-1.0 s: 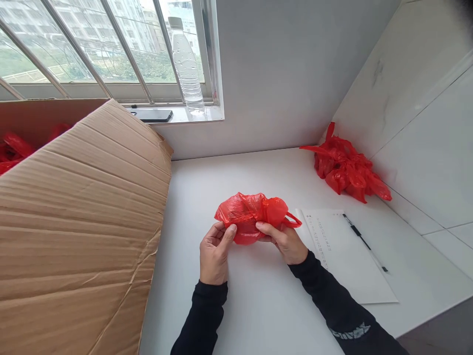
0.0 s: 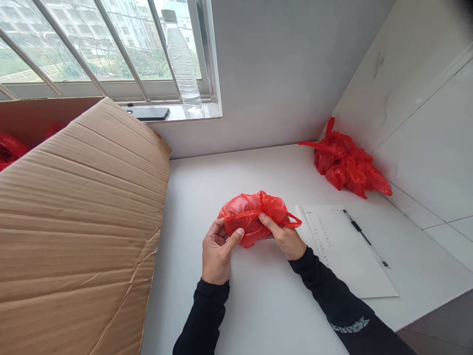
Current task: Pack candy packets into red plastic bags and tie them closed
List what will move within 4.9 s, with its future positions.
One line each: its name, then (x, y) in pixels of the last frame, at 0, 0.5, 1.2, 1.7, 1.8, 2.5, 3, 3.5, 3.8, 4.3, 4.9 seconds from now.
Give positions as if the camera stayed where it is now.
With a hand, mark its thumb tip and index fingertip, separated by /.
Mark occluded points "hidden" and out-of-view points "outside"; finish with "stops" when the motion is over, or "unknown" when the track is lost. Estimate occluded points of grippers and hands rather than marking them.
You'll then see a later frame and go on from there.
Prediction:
tied red plastic bag of candy: (251, 217) (252, 217) (256, 214) (238, 213) (239, 214) (241, 219) (244, 223) (244, 224) (244, 228) (257, 231) (259, 231)
left hand: (243, 229)/(236, 219) (239, 226)/(236, 222) (243, 230)/(228, 220) (236, 223)/(241, 217) (240, 224)/(243, 216) (246, 224)/(247, 216) (243, 224)/(248, 217) (238, 223)/(250, 219) (236, 223)/(245, 227) (259, 235)/(259, 224) (245, 228)/(250, 219)
right hand: (260, 213)/(252, 211) (256, 220)/(250, 215) (261, 215)/(255, 216) (253, 227)/(251, 207) (253, 226)/(251, 206) (256, 224)/(255, 205) (256, 220)/(254, 213) (258, 218)/(255, 215) (257, 228)/(256, 218) (258, 220)/(264, 223) (257, 224)/(258, 234)

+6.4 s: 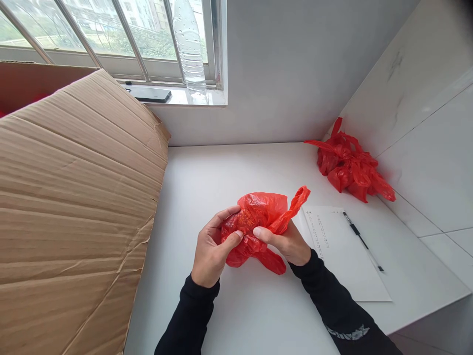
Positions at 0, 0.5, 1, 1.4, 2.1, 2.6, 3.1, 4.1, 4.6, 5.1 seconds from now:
tied red plastic bag of candy: (255, 227) (254, 228) (237, 215) (232, 212) (238, 222) (241, 214) (241, 207) (242, 212) (243, 213) (239, 214)
left hand: (245, 230)/(240, 210) (247, 232)/(242, 210) (242, 222)/(239, 211) (229, 217)/(231, 206) (242, 234)/(238, 225) (244, 223)/(245, 208) (244, 223)/(239, 213) (240, 218)/(236, 212) (238, 220)/(247, 224) (232, 223)/(236, 222)
right hand: (257, 230)/(250, 213) (260, 216)/(252, 213) (251, 235)/(237, 212) (255, 217)/(252, 210) (253, 219)/(249, 217) (263, 212)/(258, 205) (268, 210)/(260, 205) (258, 216)/(254, 210) (261, 219)/(254, 209) (267, 214)/(263, 198)

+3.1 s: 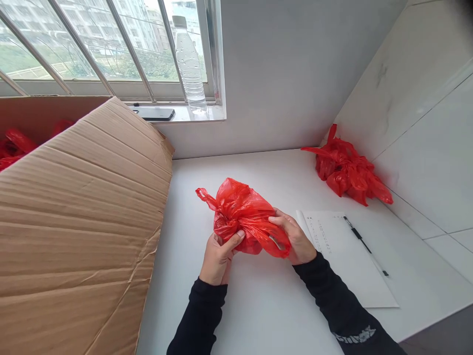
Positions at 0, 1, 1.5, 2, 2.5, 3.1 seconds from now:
tied red plastic bag of candy: (243, 216) (244, 221) (245, 221) (241, 222) (242, 224) (246, 228)
left hand: (246, 231)/(241, 221) (242, 226)/(238, 220) (240, 229)/(249, 232) (235, 231)/(239, 231) (230, 225)/(239, 228) unknown
right hand: (269, 217)/(260, 213) (259, 224)/(255, 218) (262, 226)/(255, 217) (267, 222)/(263, 206) (258, 224)/(262, 236) (255, 225)/(257, 213)

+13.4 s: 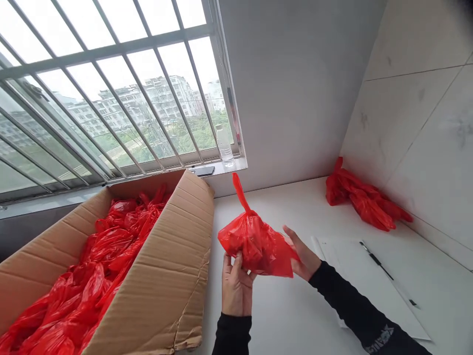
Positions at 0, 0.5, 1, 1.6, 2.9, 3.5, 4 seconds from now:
tied red plastic bag of candy: (256, 245) (252, 252) (261, 243) (269, 233) (270, 235) (254, 244) (256, 251)
left hand: (244, 252)/(237, 242) (250, 267)/(241, 258) (255, 249)/(248, 242) (252, 241)/(259, 237) (252, 241)/(261, 237) (247, 240)/(253, 234) (244, 243)/(250, 238)
right hand: (280, 228)/(262, 232) (270, 252)/(268, 259) (275, 244)/(273, 234) (284, 233)/(287, 224) (286, 234)/(285, 232) (275, 269)/(269, 265) (275, 249)/(271, 239)

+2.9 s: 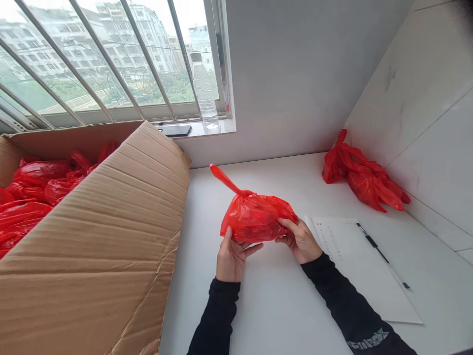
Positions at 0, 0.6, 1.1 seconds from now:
tied red plastic bag of candy: (257, 218) (236, 230) (239, 240)
left hand: (233, 225)/(244, 220) (226, 225)/(235, 216) (221, 231)/(232, 223)
right hand: (278, 217)/(275, 214) (264, 263)/(255, 260) (265, 238)/(258, 224)

